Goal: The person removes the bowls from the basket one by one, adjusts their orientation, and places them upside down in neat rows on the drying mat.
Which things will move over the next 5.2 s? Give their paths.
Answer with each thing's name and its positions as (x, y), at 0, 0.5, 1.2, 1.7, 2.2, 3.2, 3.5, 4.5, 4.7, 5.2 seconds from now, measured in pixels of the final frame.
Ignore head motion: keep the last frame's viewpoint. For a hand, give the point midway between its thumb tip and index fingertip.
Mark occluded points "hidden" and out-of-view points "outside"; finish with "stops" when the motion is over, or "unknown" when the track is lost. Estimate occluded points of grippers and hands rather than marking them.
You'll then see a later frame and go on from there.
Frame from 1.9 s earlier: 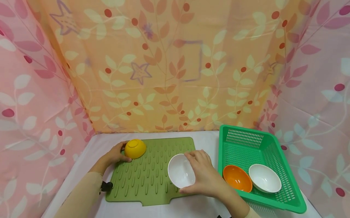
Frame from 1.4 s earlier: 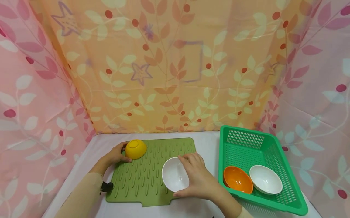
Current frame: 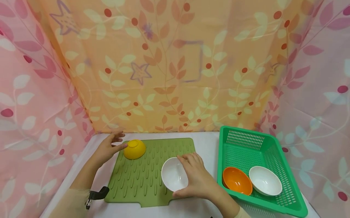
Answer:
white bowl: (175, 174) (176, 173) (176, 171) (178, 169) (176, 170) (174, 172) (174, 170) (171, 169) (171, 168) (169, 168)
left hand: (124, 138) (137, 149) (159, 169) (163, 172) (166, 175) (166, 175) (166, 175) (162, 171) stops
right hand: (174, 176) (174, 175) (175, 174) (176, 172) (175, 173) (172, 174) (172, 173) (173, 169) (174, 167) (175, 166)

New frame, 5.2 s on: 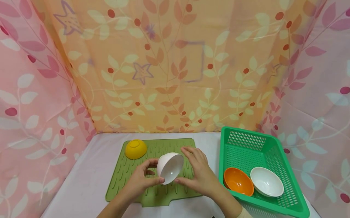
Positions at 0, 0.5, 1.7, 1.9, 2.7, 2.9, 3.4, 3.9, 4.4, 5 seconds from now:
left hand: (162, 171) (161, 170) (161, 174) (161, 175) (163, 179) (164, 179) (164, 178) (163, 175) (162, 172) (162, 171)

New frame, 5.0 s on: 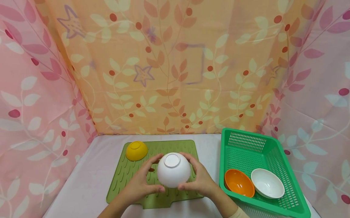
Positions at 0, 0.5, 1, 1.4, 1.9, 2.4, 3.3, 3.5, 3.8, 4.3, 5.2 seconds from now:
white bowl: (174, 170) (173, 172) (172, 172) (171, 171) (170, 169) (168, 158) (170, 143) (171, 144) (172, 144) (172, 147) (172, 149)
left hand: (163, 172) (165, 174) (164, 174) (163, 173) (162, 171) (162, 160) (165, 145) (166, 145) (167, 145) (167, 148) (167, 150)
right hand: (177, 169) (177, 171) (177, 172) (176, 170) (176, 169) (174, 158) (175, 144) (176, 144) (177, 145) (176, 148) (176, 148)

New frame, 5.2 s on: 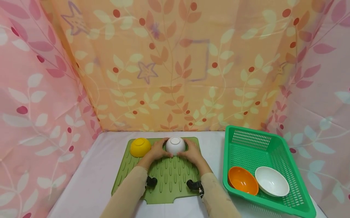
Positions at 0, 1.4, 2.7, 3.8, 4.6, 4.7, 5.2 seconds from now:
right hand: (180, 146) (177, 123) (213, 137) (230, 159) (239, 170) (240, 172) (244, 177)

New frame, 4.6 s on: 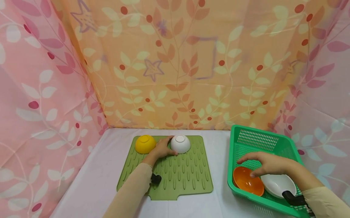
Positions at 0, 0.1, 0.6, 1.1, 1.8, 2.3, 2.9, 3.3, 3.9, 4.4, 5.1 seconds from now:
orange bowl: (248, 182) (248, 182) (248, 182) (248, 183) (247, 180) (250, 171) (251, 165) (244, 168) (225, 164) (204, 175) (186, 181)
right hand: (244, 171) (245, 172) (249, 178) (249, 181) (247, 180) (249, 171) (249, 166) (242, 168) (222, 165) (200, 176) (182, 182)

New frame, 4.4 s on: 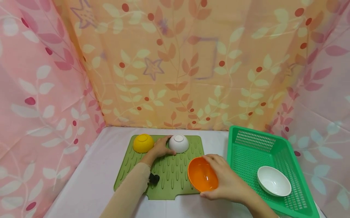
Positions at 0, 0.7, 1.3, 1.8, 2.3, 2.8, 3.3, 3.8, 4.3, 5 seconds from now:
orange bowl: (203, 175) (185, 181) (184, 182) (184, 182) (185, 180) (187, 177) (191, 174) stops
left hand: (174, 145) (174, 145) (174, 145) (172, 143) (171, 145) (168, 160) (172, 166) (175, 170) (175, 169) (178, 173)
right hand: (200, 176) (181, 182) (180, 183) (180, 183) (182, 181) (184, 179) (188, 175) stops

